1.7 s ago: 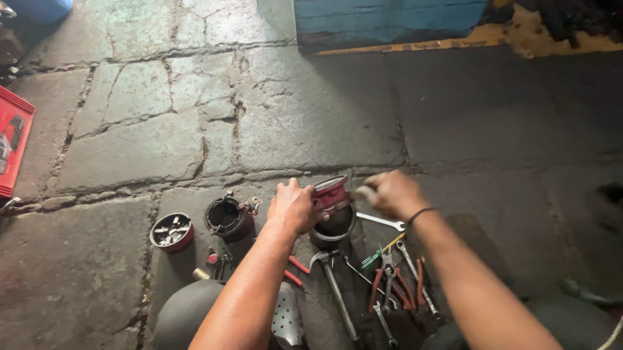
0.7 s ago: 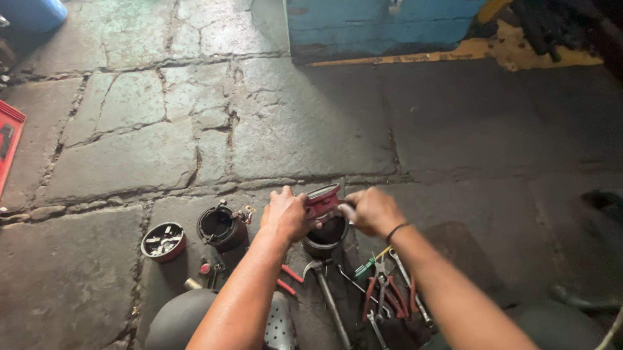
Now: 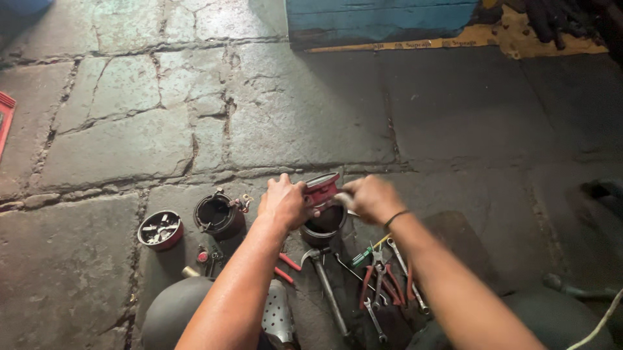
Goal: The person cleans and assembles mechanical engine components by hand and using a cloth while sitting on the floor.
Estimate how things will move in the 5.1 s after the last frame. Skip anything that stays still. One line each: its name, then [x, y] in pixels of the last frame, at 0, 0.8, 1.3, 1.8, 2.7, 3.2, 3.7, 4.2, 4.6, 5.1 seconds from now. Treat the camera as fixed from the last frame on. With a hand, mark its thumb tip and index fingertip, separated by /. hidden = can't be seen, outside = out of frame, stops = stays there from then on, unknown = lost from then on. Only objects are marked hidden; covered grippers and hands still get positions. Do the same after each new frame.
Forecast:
flat metal scraper blade: [343, 189] [344, 189] [355, 182] [356, 201] [358, 190] [351, 193] [354, 202] [354, 198] [351, 196] [335, 200]
left hand: [318, 216]/[304, 191] [319, 215]/[305, 189] [330, 209]/[301, 190] [327, 212]/[307, 188] [321, 223]/[309, 185] [322, 223]/[309, 187] [323, 221]/[311, 184] stops
right hand: [341, 193]/[349, 187] [337, 197]/[343, 189] [354, 185]/[363, 185] [354, 211]/[361, 204] [358, 205]/[367, 190] [352, 213]/[360, 206] [355, 224]/[364, 211] [356, 217]/[366, 206] [352, 213]/[363, 202] [336, 222]/[345, 210]

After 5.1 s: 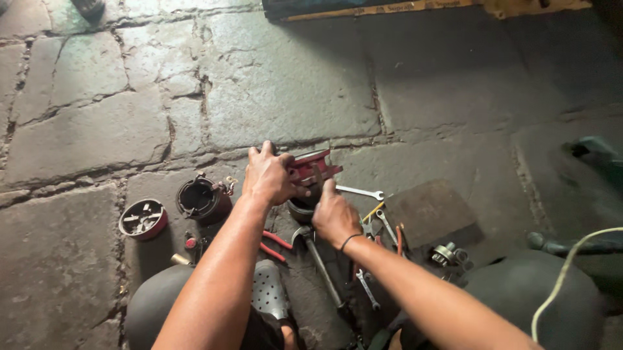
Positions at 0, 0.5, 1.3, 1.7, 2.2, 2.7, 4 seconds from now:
flat metal scraper blade: [320, 178] [319, 177] [364, 156] [357, 155] [347, 164] [365, 169] [345, 167]
left hand: [307, 196]/[292, 160] [305, 197]/[292, 160] [312, 198]/[296, 161] [318, 186]/[294, 158] [312, 195]/[283, 163] [318, 203]/[289, 177] [314, 190]/[288, 174]
right hand: [322, 200]/[331, 188] [320, 196]/[330, 183] [360, 162]/[368, 154] [352, 154]/[362, 152] [337, 165]/[345, 159] [342, 173]/[350, 178] [329, 165]/[333, 164]

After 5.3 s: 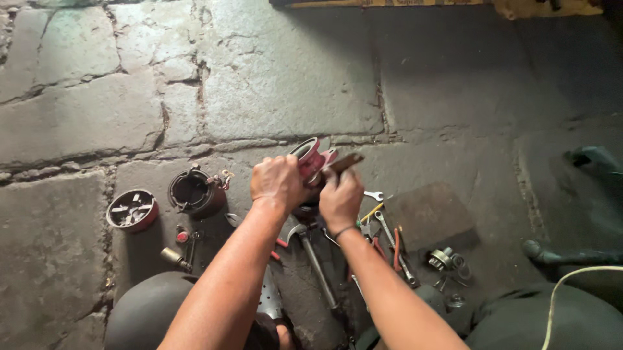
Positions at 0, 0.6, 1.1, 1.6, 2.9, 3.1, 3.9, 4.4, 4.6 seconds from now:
flat metal scraper blade: [344, 163] [350, 156] [350, 164] [346, 162] [351, 162] [390, 178] [321, 150] [334, 142] [329, 177]
left hand: [316, 185]/[291, 172] [316, 182]/[290, 173] [317, 183]/[290, 170] [315, 184]/[291, 171] [318, 197]/[291, 177] [311, 203]/[289, 172] [322, 190]/[295, 146] [329, 189]/[275, 154] [330, 193]/[278, 155]
right hand: [330, 164]/[337, 169] [329, 165]/[337, 171] [330, 166]/[337, 171] [330, 164]/[337, 172] [334, 168]/[341, 177] [364, 177]/[363, 183] [329, 170]/[337, 168] [339, 166]/[346, 161] [336, 187]/[343, 181]

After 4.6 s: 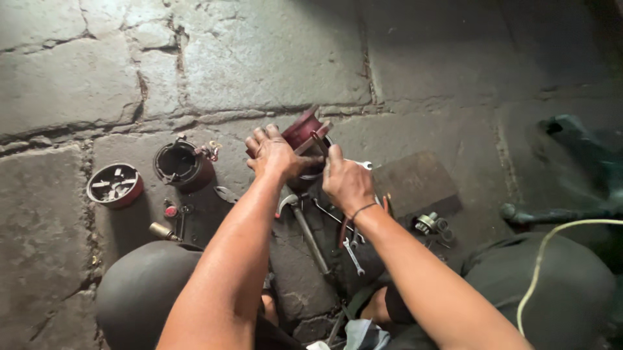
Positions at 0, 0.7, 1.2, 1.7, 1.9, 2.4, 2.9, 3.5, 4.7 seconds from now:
red metal motor housing: [303, 136] [305, 134] [306, 139] [307, 145] [309, 152] [296, 164] [283, 154] [307, 158] [307, 151]
flat metal scraper blade: [321, 145] [325, 142] [318, 161] [380, 73] [410, 46] [549, 46] [450, 103] [340, 167] [327, 158]
left hand: [322, 161]/[268, 125] [317, 165]/[269, 123] [315, 167]/[270, 127] [325, 170]/[276, 153] [330, 177]/[280, 164] [312, 187]/[262, 176] [294, 188]/[274, 169] [303, 182]/[265, 139] [309, 174]/[295, 135]
right hand: [329, 154]/[336, 149] [327, 146]/[335, 145] [325, 164]/[330, 158] [378, 84]/[376, 95] [405, 54]/[399, 64] [588, 33]/[574, 34] [592, 12]/[560, 15] [343, 153]/[340, 147] [323, 155]/[326, 147]

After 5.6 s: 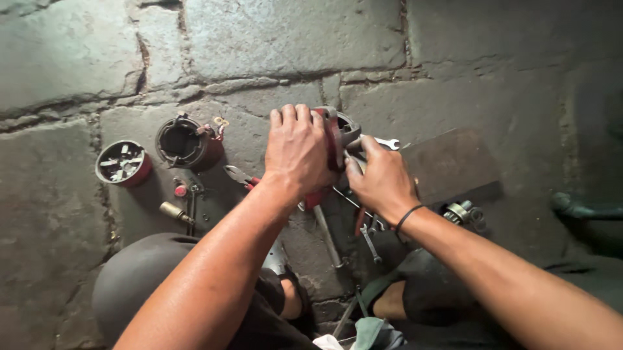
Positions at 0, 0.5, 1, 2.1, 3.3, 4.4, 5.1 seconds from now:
flat metal scraper blade: [354, 159] [354, 148] [353, 141] [353, 145] [352, 137] [350, 134] [354, 165]
left hand: [331, 164]/[311, 120] [325, 158]/[314, 121] [324, 146]/[315, 117] [319, 138]/[312, 116] stops
right hand: [348, 153]/[355, 143] [347, 149]/[356, 138] [345, 142]/[354, 134] [345, 144]/[355, 135] [343, 138]/[353, 130] [343, 136]/[355, 130] [345, 167]/[354, 153]

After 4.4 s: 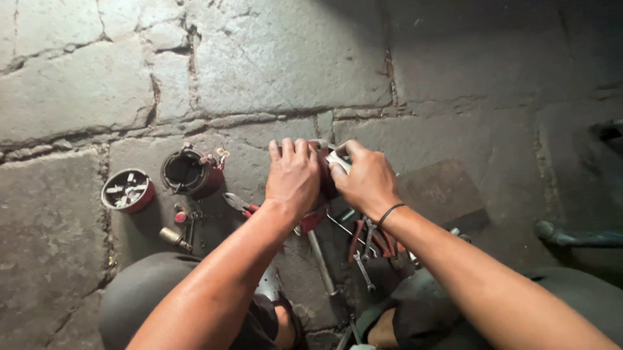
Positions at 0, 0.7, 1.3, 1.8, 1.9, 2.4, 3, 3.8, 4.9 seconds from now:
flat metal scraper blade: [339, 162] [343, 191] [342, 186] [345, 199] [344, 191] [338, 169] [349, 141] [351, 144] [337, 154]
right hand: [333, 165]/[343, 159] [335, 192]/[343, 179] [340, 187]/[350, 176] [335, 197]/[338, 181] [336, 195]/[342, 180] [332, 171]/[340, 157] [354, 149]/[359, 137] [355, 148]/[358, 139] [348, 156]/[348, 147]

